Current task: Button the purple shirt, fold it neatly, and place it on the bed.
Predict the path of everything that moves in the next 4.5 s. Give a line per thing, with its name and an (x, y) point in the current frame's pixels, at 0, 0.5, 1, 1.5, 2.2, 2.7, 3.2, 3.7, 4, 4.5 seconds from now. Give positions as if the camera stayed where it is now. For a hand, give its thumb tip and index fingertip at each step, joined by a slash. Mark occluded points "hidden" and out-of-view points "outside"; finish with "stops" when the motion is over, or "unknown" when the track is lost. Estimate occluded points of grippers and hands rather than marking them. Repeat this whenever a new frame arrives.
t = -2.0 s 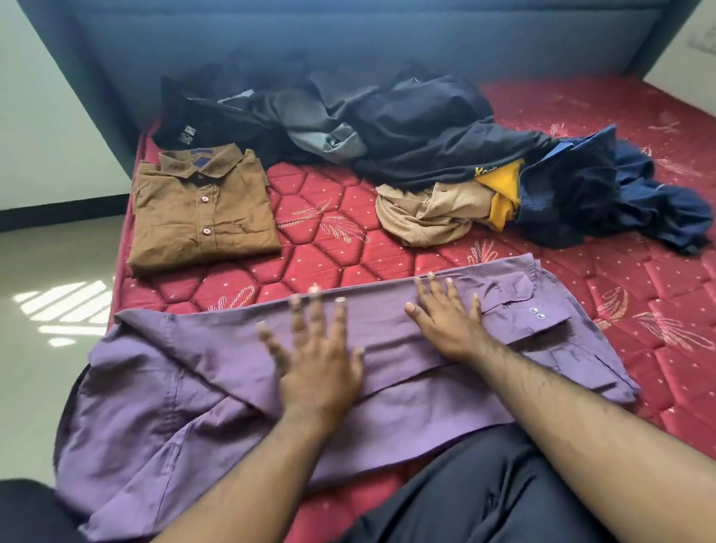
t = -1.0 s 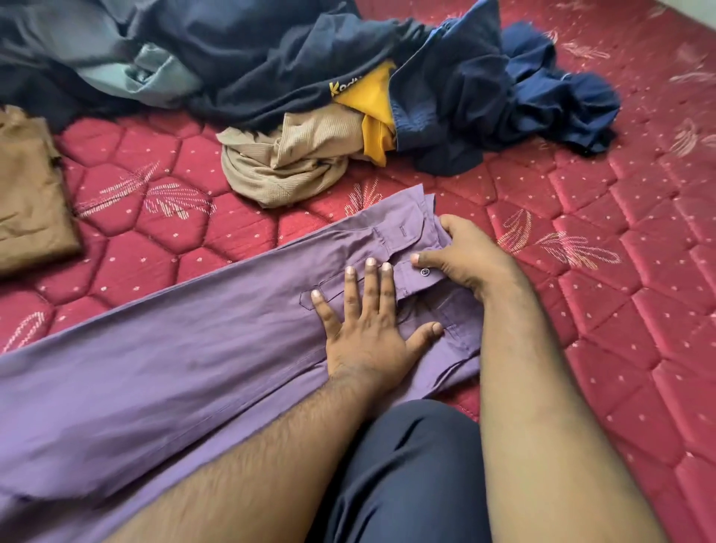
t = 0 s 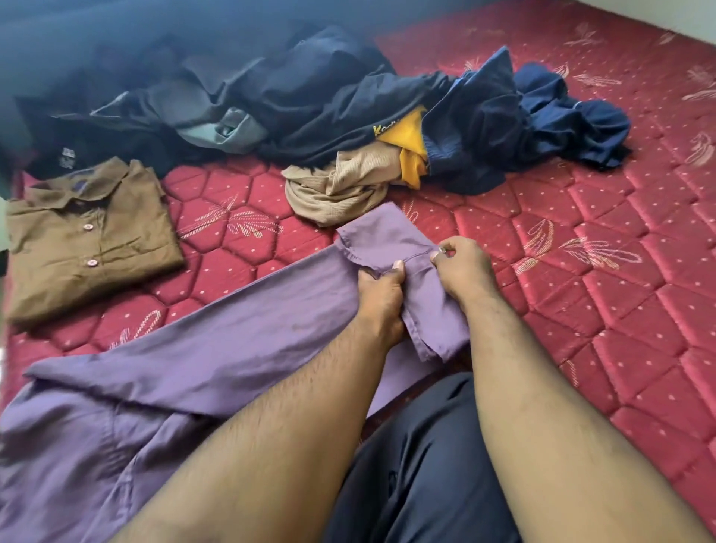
purple button-up shirt: (246, 358) (250, 362) (201, 411) (143, 437) (214, 399) (205, 411) (224, 402) (223, 401) (176, 425) (193, 416)
left hand: (404, 269)/(394, 257) (364, 297)/(319, 259) (259, 319)/(259, 338) (61, 454)/(51, 423) (145, 413)/(118, 386) (105, 430)/(74, 388) (207, 415)/(200, 379) (181, 404)/(171, 400) (72, 455)/(52, 465) (119, 530)/outside
right hand: (433, 256)/(431, 256) (420, 326)/(427, 283) (261, 389)/(242, 363) outside (310, 354)/(296, 304) (250, 375)/(242, 342) (256, 352)/(262, 355) (267, 368)/(271, 365) (198, 410)/(207, 379) outside/(140, 480)

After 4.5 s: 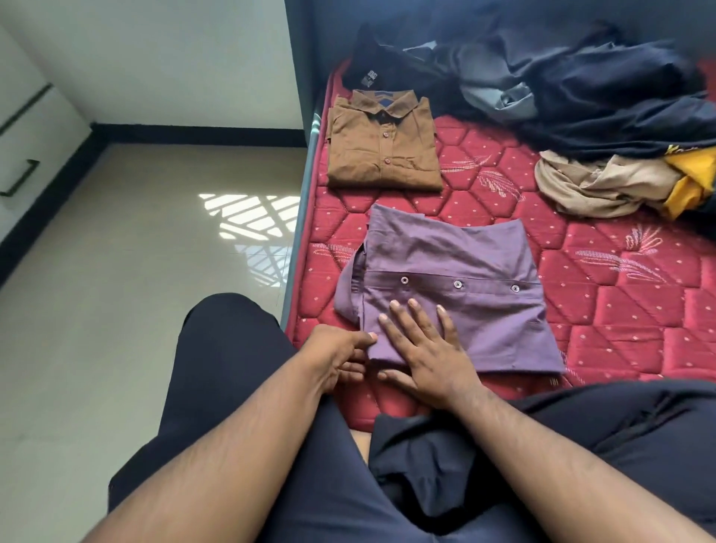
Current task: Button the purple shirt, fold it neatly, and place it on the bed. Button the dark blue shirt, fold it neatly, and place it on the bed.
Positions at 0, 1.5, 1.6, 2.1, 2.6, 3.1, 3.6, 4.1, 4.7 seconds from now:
purple button-up shirt: (453, 293) (427, 289) (431, 286) (430, 280) (427, 290) (395, 121) (384, 130) (393, 140) (393, 140)
left hand: (377, 335)/(372, 345) (381, 243)/(373, 222) (413, 243)/(410, 233) (426, 256)/(419, 236) (375, 244)/(367, 251) (333, 91)/(329, 84) (343, 131)/(326, 122) (474, 231)/(448, 211) (662, 224)/(627, 199)
right hand: (380, 368)/(387, 315) (473, 268)/(472, 247) (464, 264)/(459, 232) (441, 250)/(442, 247) (477, 270)/(484, 275) (452, 99)/(453, 103) (419, 157)/(430, 147) (492, 244)/(487, 221) (699, 225)/outside

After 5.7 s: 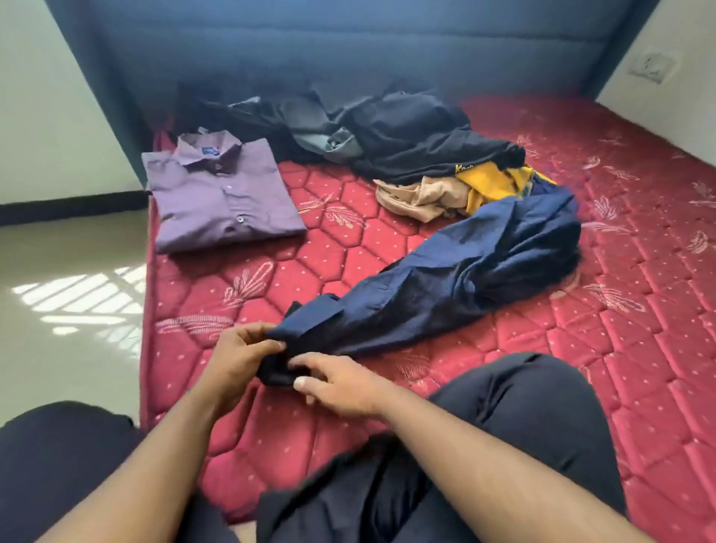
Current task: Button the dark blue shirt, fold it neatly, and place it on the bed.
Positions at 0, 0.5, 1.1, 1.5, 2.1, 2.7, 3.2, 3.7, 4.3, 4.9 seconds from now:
dark blue button-up shirt: (453, 274) (415, 302) (416, 299) (354, 197) (285, 308) (298, 298) (301, 283) (305, 279) (304, 282) (300, 286)
left hand: (285, 353)/(296, 340) (261, 411)/(280, 369) (306, 395)/(292, 367) (152, 99)/(159, 124) (169, 369)/(158, 359) (289, 398)/(291, 381) (284, 385)/(279, 354) (286, 373)/(275, 371) (281, 359)/(262, 356) (287, 379)/(282, 366)
right hand: (295, 381)/(291, 373) (333, 372)/(336, 373) (340, 387)/(322, 384) (404, 81)/(394, 70) (386, 352)/(373, 346) (299, 393)/(284, 379) (294, 372)/(291, 369) (288, 371)/(285, 368) (288, 377)/(288, 368) (291, 379)/(293, 362)

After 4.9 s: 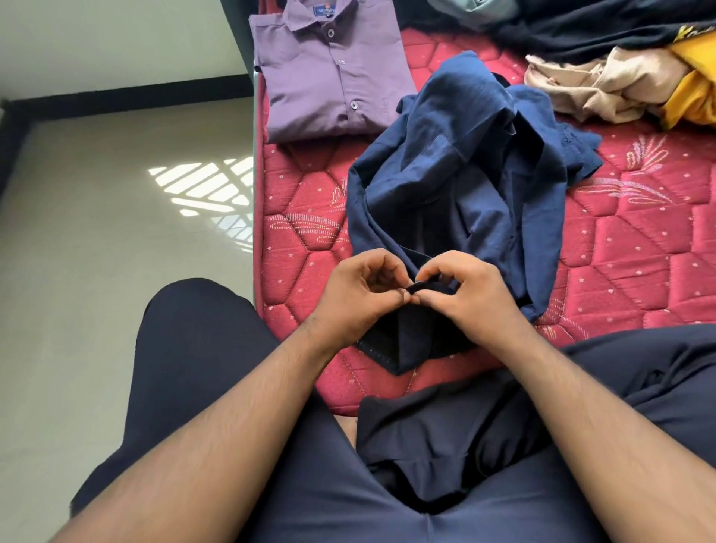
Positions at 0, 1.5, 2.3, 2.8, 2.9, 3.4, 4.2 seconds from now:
dark blue button-up shirt: (461, 190) (456, 199) (457, 195) (458, 199) (459, 198) (460, 204) outside
left hand: (409, 297)/(407, 282) (400, 296)/(408, 295) (393, 313)/(395, 303) (399, 322)/(400, 315) (402, 319)/(403, 315) (397, 315)/(400, 314) unknown
right hand: (410, 296)/(416, 279) (407, 297)/(405, 294) (405, 299)/(401, 285) (409, 302)/(404, 300) (408, 299)/(404, 298) (401, 306)/(416, 276) unknown

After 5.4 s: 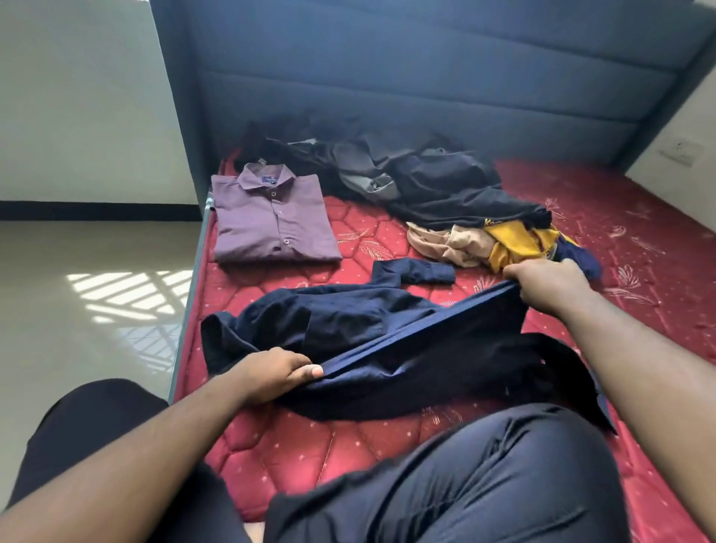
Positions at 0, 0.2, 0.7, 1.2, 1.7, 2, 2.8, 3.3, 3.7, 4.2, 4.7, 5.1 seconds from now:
left hand: (329, 367)/(310, 375) (327, 369)/(292, 381) (291, 360)/(285, 333) (270, 374)/(278, 358) (268, 384)/(283, 376) (259, 387)/(273, 373) (292, 373)/(286, 381) (274, 391)/(288, 383) (266, 388)/(287, 385) (286, 396)/(286, 395) (299, 408)/(289, 400) (255, 411)/(265, 399)
right hand: (530, 282)/(505, 283) (512, 285)/(497, 284) (335, 393)/(338, 368) (296, 370)/(304, 360) (291, 395)/(298, 388) (302, 402)/(290, 398) (295, 379)/(285, 381) (302, 372)/(308, 390) (304, 384)/(305, 394) (295, 394)/(292, 381) (309, 386)/(314, 396) (340, 394)/(326, 393)

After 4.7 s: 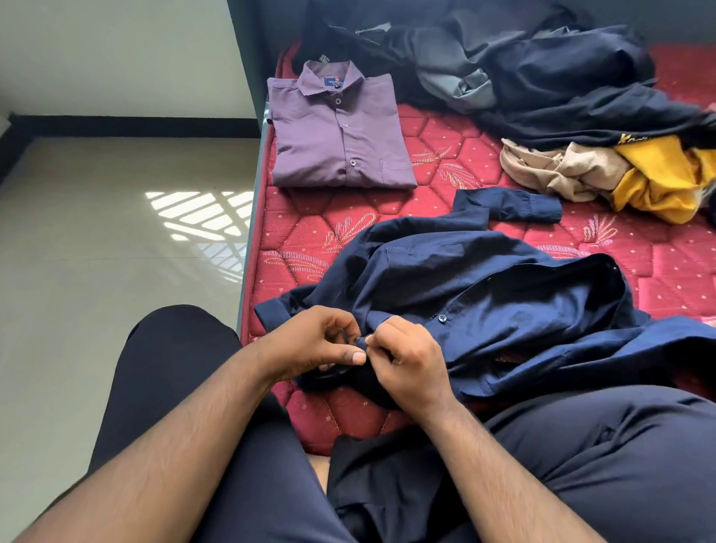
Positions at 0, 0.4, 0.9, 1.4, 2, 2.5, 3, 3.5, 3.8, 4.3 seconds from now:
left hand: (366, 359)/(354, 349) (318, 354)/(329, 343) (373, 323)/(354, 323) (382, 327)/(390, 324) (377, 323)/(389, 322) (369, 334)/(394, 326) (394, 348)/(390, 328) (358, 341)/(350, 343) (392, 324)/(385, 313) (405, 302)/(406, 298)
right hand: (377, 337)/(383, 350) (410, 347)/(395, 343) (393, 343)/(389, 342) (400, 332)/(391, 333) (402, 328)/(403, 336) (397, 331)/(398, 315) (400, 331)/(406, 337) (412, 333)/(420, 331) (428, 349)/(422, 332) (434, 308)/(432, 311)

